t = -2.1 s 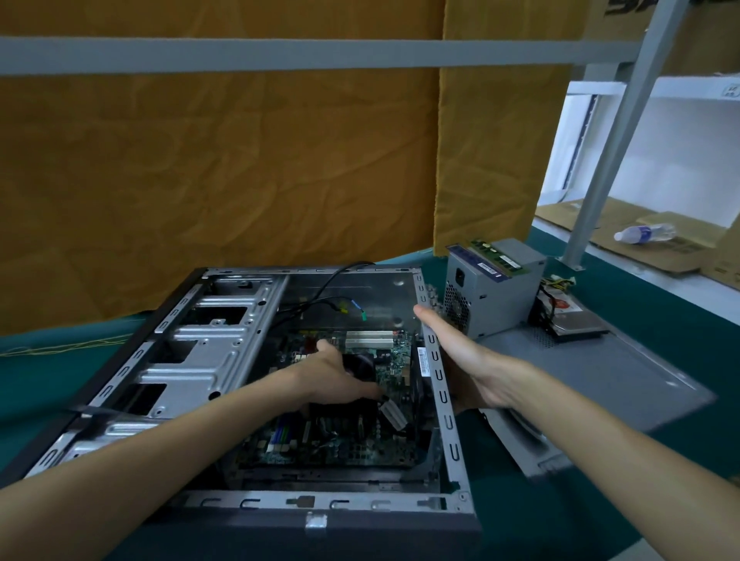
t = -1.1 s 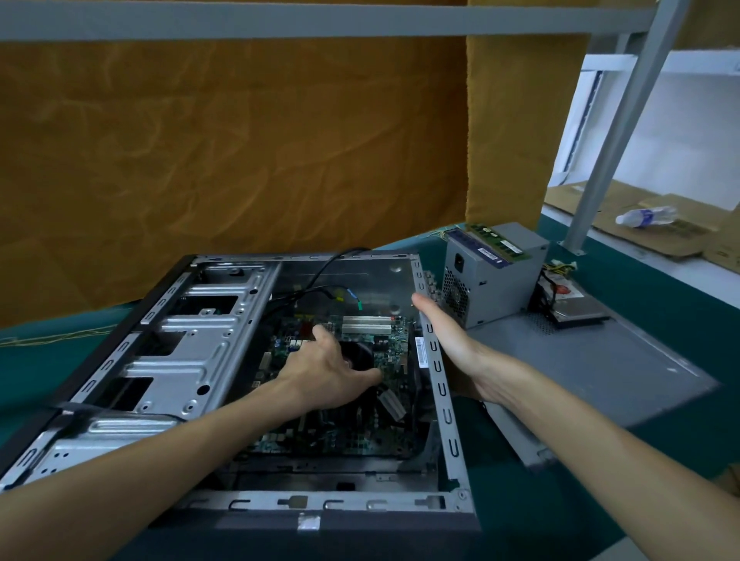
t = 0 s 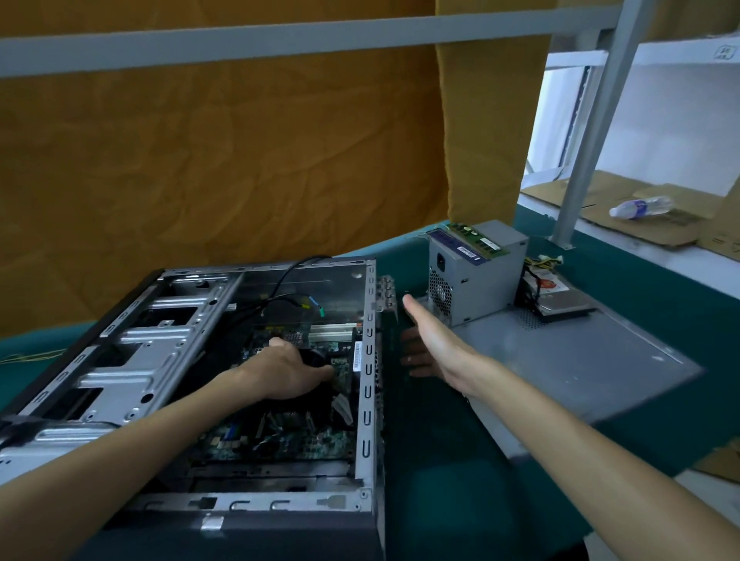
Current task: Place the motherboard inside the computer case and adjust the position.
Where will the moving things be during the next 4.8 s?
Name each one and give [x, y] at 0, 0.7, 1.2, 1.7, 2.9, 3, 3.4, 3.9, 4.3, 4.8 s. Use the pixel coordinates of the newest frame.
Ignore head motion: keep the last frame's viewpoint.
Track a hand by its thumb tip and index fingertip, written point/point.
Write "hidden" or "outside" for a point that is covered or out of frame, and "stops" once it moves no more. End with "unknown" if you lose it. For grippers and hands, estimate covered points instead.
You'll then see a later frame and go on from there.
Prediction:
left hand: [335, 362]/[277, 349] [333, 369]/[284, 361] [333, 368]/[281, 362] [332, 369]/[284, 362] [337, 360]/[282, 351] [336, 359]/[283, 351] [336, 365]/[286, 361] [333, 368]/[278, 376] [337, 363]/[284, 366] [307, 422]/[306, 356]
right hand: [398, 293]/[400, 310] [373, 321]/[374, 369] [377, 338]/[381, 390] [377, 337]/[377, 391] [375, 339]/[382, 381] [377, 328]/[379, 372] [377, 318]/[367, 388] [373, 325]/[369, 352] [341, 286]/[391, 285] [335, 348]/[348, 340]

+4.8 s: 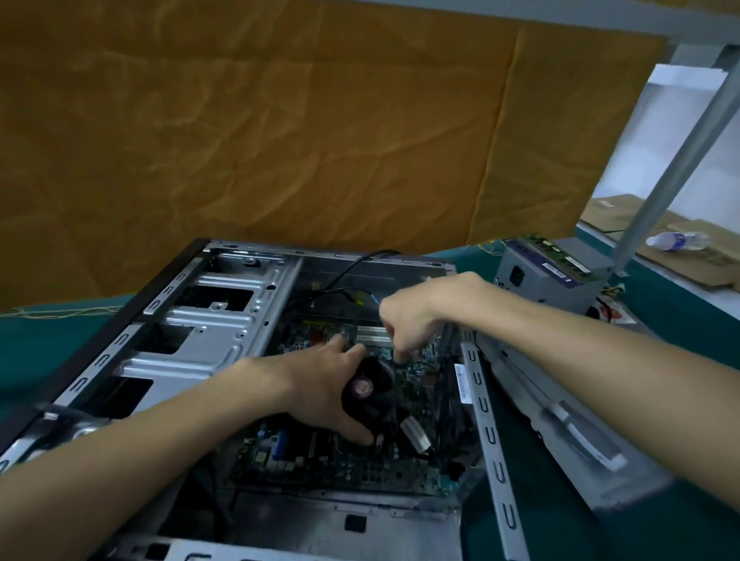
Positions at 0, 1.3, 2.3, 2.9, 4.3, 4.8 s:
left hand: [375, 443]/[364, 362] [364, 432]/[354, 359] [414, 392]/[370, 371] [410, 387]/[359, 346] [404, 388]/[337, 378] [401, 385]/[335, 366]
right hand: [400, 358]/[417, 352] [405, 333]/[409, 343] [460, 324]/[427, 359] [472, 346]/[441, 398] [467, 481]/[457, 504] [472, 447]/[455, 450]

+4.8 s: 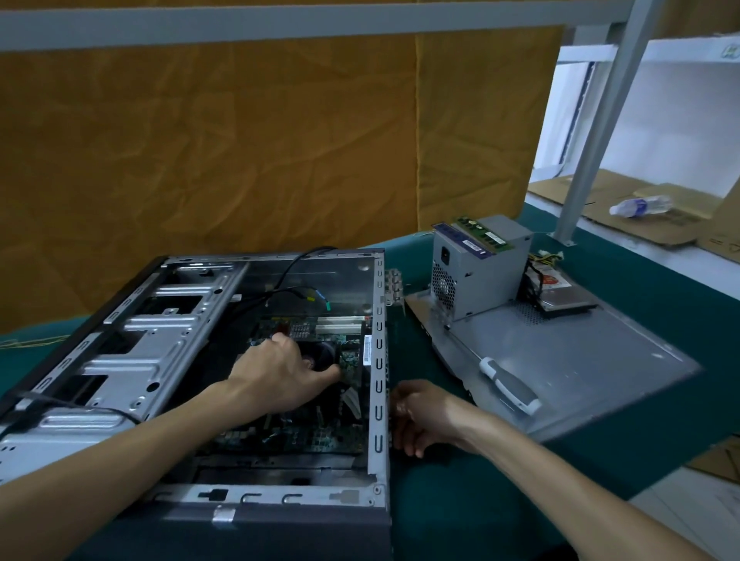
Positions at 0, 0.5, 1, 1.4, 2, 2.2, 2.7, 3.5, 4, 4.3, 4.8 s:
green motherboard with black fan: [297, 383] [298, 385] [298, 384] [310, 403] [311, 394] [327, 402] stops
open metal computer case: [228, 375] [228, 375] [234, 376] [253, 387] [273, 375] [295, 373] stops
black cables with colored connectors: [276, 290] [276, 290] [276, 290] [276, 290] [276, 290] [276, 290] [349, 316] [382, 326] [395, 324] stops
left hand: [336, 362]/[284, 354] [340, 365]/[284, 365] [234, 320]/[233, 278] [244, 309]/[267, 270] [299, 285]/[315, 262] [309, 292]/[317, 275] [327, 290]/[341, 317] [363, 314]/[374, 311] [374, 317]/[382, 316] [381, 317]/[386, 318] [376, 312]/[376, 317]
right hand: [408, 410]/[391, 414] [425, 317]/[414, 319] [346, 269]/[352, 257] [400, 293]/[393, 269] [416, 305]/[420, 308] [394, 295]/[412, 292] [323, 298]/[347, 313] [389, 283]/[415, 310] [395, 282]/[422, 312] stops

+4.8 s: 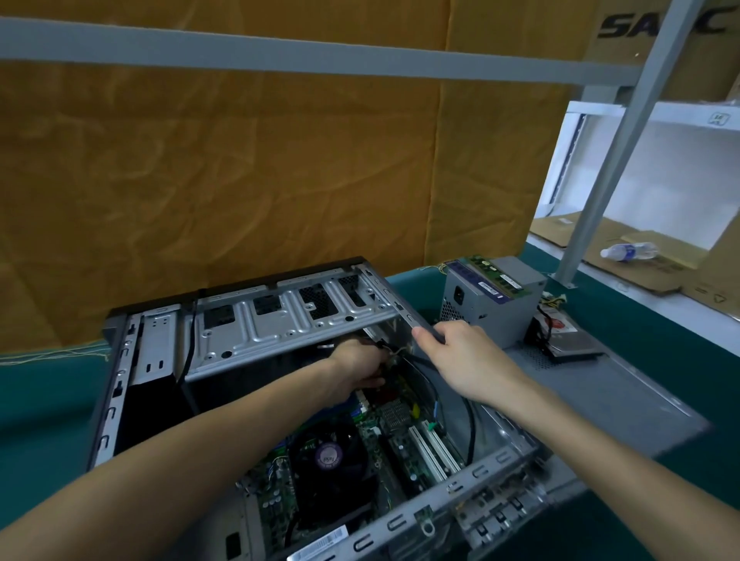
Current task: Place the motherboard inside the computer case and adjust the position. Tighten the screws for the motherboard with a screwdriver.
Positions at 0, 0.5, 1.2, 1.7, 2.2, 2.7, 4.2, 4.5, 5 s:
gray and white screwdriver: hidden hidden hidden hidden [510, 400] [475, 365] [420, 314] [409, 319] [417, 331]
black cables with colored connectors: [399, 360] [388, 362] [363, 384] [356, 403] [389, 354] stops
left hand: [387, 350]/[388, 355] [382, 370]/[373, 388] [352, 372]/[358, 364] [335, 381]/[365, 363] [336, 332]/[368, 283] [322, 333]/[376, 286] [357, 252]/[360, 256] [351, 244]/[357, 249] [343, 251]/[348, 259]
right hand: [415, 324]/[445, 355] [409, 330]/[434, 358] [412, 330]/[434, 356] [447, 311]/[450, 348] [506, 384]/[506, 395] [463, 362]/[468, 373] [397, 298]/[375, 289] [388, 308]/[365, 295] [379, 339]/[381, 346]

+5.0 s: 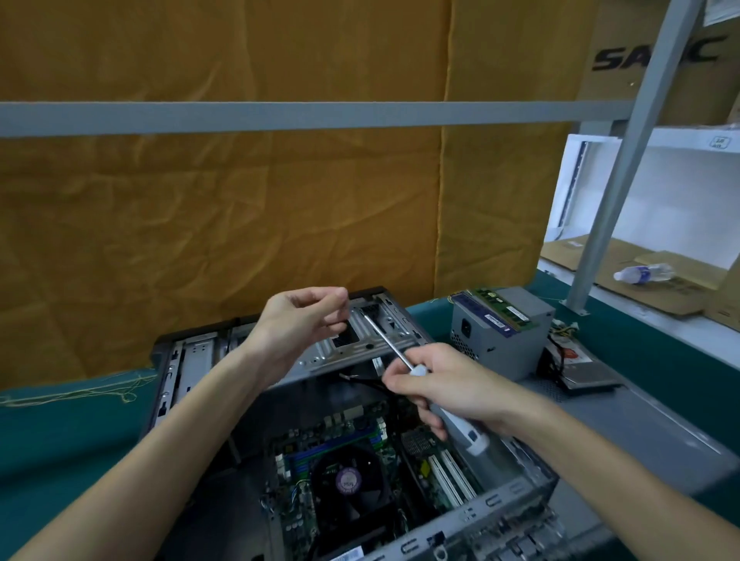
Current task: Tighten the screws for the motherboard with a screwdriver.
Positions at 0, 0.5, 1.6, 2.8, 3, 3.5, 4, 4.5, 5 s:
gray and white screwdriver: [420, 372] [389, 391] hidden [412, 373] [418, 373] [436, 348] [422, 370] [400, 386] [396, 392]
small screw: hidden hidden hidden [359, 309] [357, 311] [351, 342] hidden hidden hidden
left hand: [348, 292]/[353, 299] [338, 293]/[339, 304] [371, 338]/[363, 349] [356, 306]/[367, 305] [356, 311]/[364, 312] [344, 347]/[346, 344] [394, 420]/[393, 415] [365, 421]/[385, 431] [383, 426]/[396, 438]
right hand: [385, 379]/[387, 385] [376, 399]/[377, 405] [435, 432]/[425, 423] [391, 362]/[408, 390] [393, 384]/[400, 369] [444, 349]/[450, 332] [415, 347]/[427, 330] [381, 368]/[397, 354] [378, 374]/[393, 356]

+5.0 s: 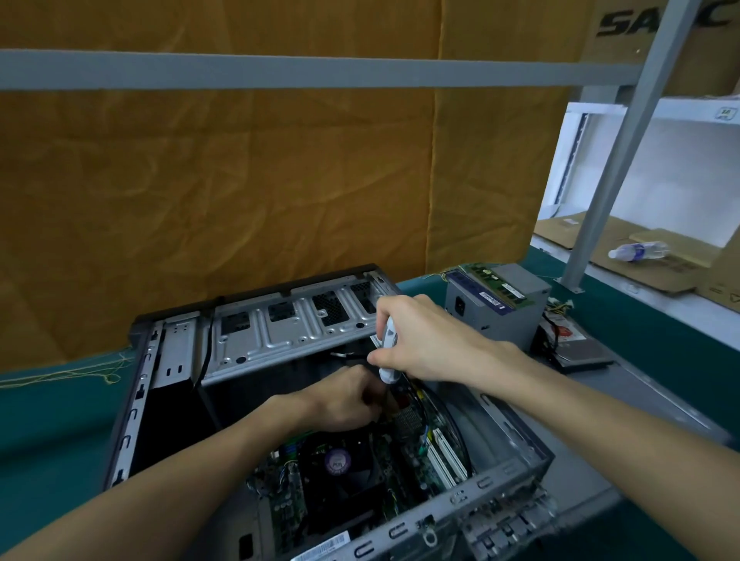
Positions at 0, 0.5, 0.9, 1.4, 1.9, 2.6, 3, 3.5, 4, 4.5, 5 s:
left hand: [374, 406]/[388, 418] [388, 405]/[391, 403] [386, 404]/[388, 407] [391, 403]/[400, 402] [394, 401]/[381, 408] [394, 402]/[394, 386] [392, 402]/[380, 398] [386, 403]/[378, 396] [385, 405]/[375, 401] [391, 471]/[383, 430] [382, 492]/[389, 424]
right hand: [368, 354]/[384, 336] [365, 362]/[379, 338] [364, 356]/[374, 331] [364, 335]/[386, 330] [382, 356]/[376, 335] [358, 346]/[377, 334] [374, 358]/[374, 339] [380, 354]/[366, 336] [367, 360]/[374, 336] [381, 366]/[374, 344] [368, 365]/[373, 348]

